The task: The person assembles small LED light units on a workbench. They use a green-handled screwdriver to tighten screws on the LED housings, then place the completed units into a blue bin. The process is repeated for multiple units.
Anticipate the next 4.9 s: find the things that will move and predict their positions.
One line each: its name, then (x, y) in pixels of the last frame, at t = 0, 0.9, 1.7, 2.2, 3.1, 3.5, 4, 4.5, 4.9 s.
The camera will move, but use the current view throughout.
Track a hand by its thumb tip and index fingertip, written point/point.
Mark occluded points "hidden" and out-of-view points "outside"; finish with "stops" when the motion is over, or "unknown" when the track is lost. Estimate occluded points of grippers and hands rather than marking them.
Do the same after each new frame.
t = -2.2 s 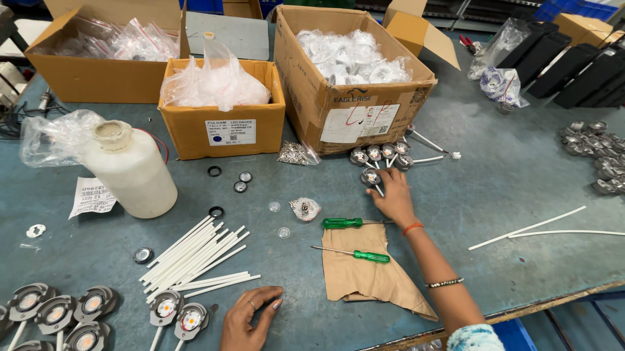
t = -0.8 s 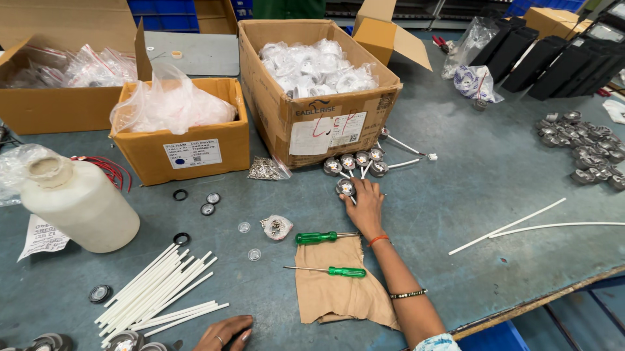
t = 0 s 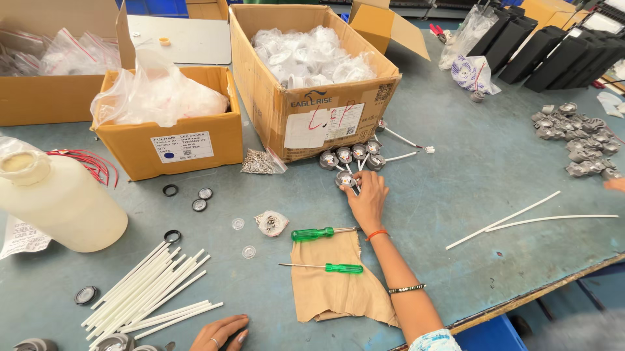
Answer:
round grey LED housing with white cable: (328, 159) (328, 159) (328, 158) (355, 125) (242, 332) (247, 328) stops
small green-handled screwdriver: (330, 267) (330, 267) (330, 267) (330, 267) (323, 268) (338, 261) (311, 305) stops
left hand: (245, 332)/(244, 322) (249, 332)/(249, 322) (247, 328)/(246, 322) (244, 330)/(246, 320) outside/(229, 318) outside/(229, 318) stops
right hand: (341, 187)/(353, 178) (380, 153)/(379, 150) (325, 169)/(329, 157) (348, 131)/(356, 129) (311, 280)/(312, 264) (325, 287)/(325, 274) (293, 334)/(282, 318) (294, 333)/(284, 320) (288, 333)/(282, 320)

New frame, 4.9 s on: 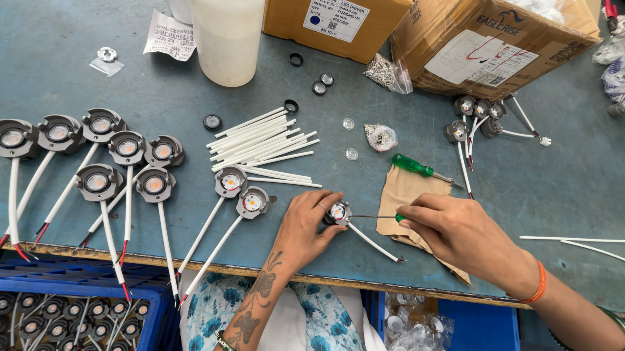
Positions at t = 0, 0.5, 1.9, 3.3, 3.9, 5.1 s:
small green-handled screwdriver: (398, 217) (399, 219) (396, 211) (400, 217) (393, 218) (391, 204)
left hand: (342, 229)/(340, 194) (343, 230)/(341, 194) (343, 227)/(341, 192) (343, 227)/(341, 192) (343, 230)/(342, 193) (381, 218)/(387, 207)
right hand: (407, 227)/(402, 214) (410, 230)/(401, 216) (401, 218)/(416, 210) (417, 216)/(400, 200) (416, 207)/(395, 198) (410, 225)/(387, 205)

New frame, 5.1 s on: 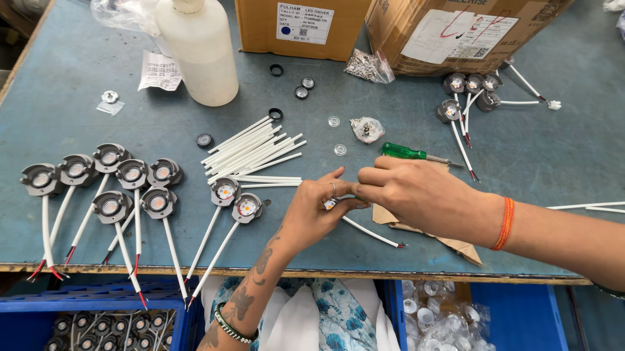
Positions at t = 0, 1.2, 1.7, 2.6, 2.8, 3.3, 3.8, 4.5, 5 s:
small green-handled screwdriver: (376, 192) (382, 199) (393, 181) (396, 186) stops
tiny metal screw: hidden hidden hidden hidden hidden (394, 115) (414, 105) (395, 120) (353, 204)
left hand: (361, 205)/(364, 193) (366, 222)/(363, 191) (342, 234)/(343, 222) (340, 237)/(338, 230) (332, 238)/(337, 229) (332, 236)/(323, 231) (356, 202)/(349, 196) (353, 165)/(347, 145) (346, 224)/(338, 183)
right hand: (386, 208)/(361, 191) (407, 198)/(403, 185) (416, 187)/(418, 176) (372, 131)/(369, 127) (369, 131)/(367, 127) (395, 115)/(397, 113) (416, 106)/(415, 100) (400, 120)/(395, 115) (363, 206)/(357, 201)

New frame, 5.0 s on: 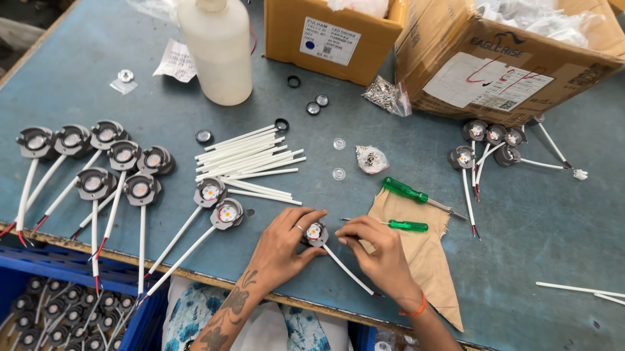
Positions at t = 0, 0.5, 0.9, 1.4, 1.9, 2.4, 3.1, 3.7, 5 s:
tiny metal screw: (337, 235) (317, 230) hidden hidden hidden hidden hidden hidden hidden
left hand: (325, 254)/(325, 211) (317, 252)/(321, 203) (314, 249)/(318, 199) (313, 250)/(317, 199) (313, 248)/(317, 200) (311, 245)/(316, 201) stops
right hand: (346, 240)/(341, 233) (322, 242)/(322, 224) (320, 242)/(315, 210) (322, 240)/(313, 218) (318, 241)/(316, 234) (315, 243)/(315, 236) (317, 244)/(314, 235) (317, 243)/(317, 236) (382, 232)/(380, 214)

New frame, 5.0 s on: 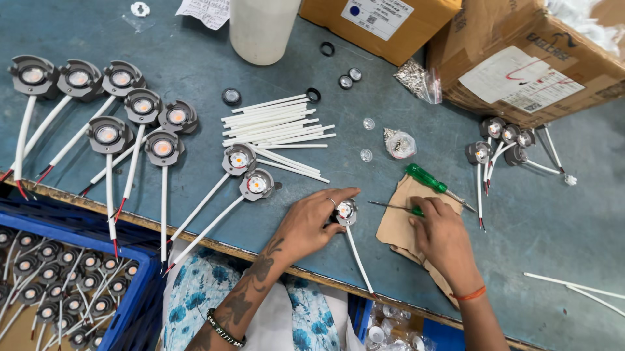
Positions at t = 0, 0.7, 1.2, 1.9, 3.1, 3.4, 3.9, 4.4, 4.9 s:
round grey LED housing with white cable: (345, 212) (358, 226) (354, 226) (353, 224) (359, 234) (363, 239) (368, 237) (356, 217) (355, 217)
small green-handled screwdriver: (414, 210) (438, 233) (423, 232) (408, 232) hidden hidden hidden (399, 234) (402, 226)
left hand: (344, 230)/(356, 190) (376, 238)/(393, 221) (378, 234)/(387, 226) (368, 228)/(378, 222) (379, 239)/(383, 229) (395, 237)/(395, 228) (394, 241)/(395, 227) (354, 239)/(370, 195) (346, 233)/(361, 199)
right hand: (414, 220)/(414, 203) (447, 259)/(426, 224) (425, 248)/(418, 235) (408, 251)/(407, 234) (417, 249)/(424, 237) (413, 247)/(419, 241) (414, 242)/(419, 236) (432, 237)/(432, 230) (415, 231)/(433, 229)

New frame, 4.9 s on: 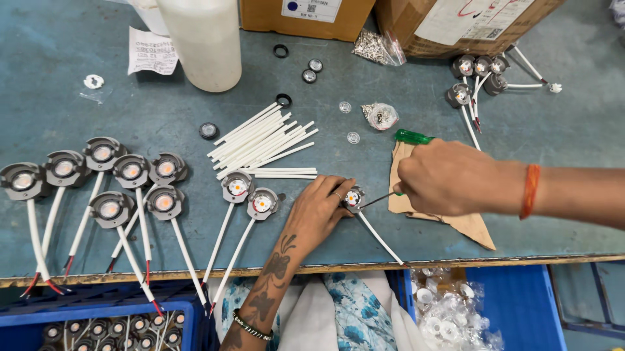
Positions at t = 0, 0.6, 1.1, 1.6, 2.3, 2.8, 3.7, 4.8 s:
small green-handled screwdriver: (395, 192) (392, 194) (385, 197) (403, 196) (399, 191) (420, 156) (407, 184) (387, 175)
right hand: (410, 192)/(425, 185) (422, 194)/(404, 181) (412, 197)/(400, 188) (408, 202)/(408, 200) (420, 182)/(410, 169) (435, 167)/(416, 144) (399, 192)/(388, 188) (386, 192)/(380, 186)

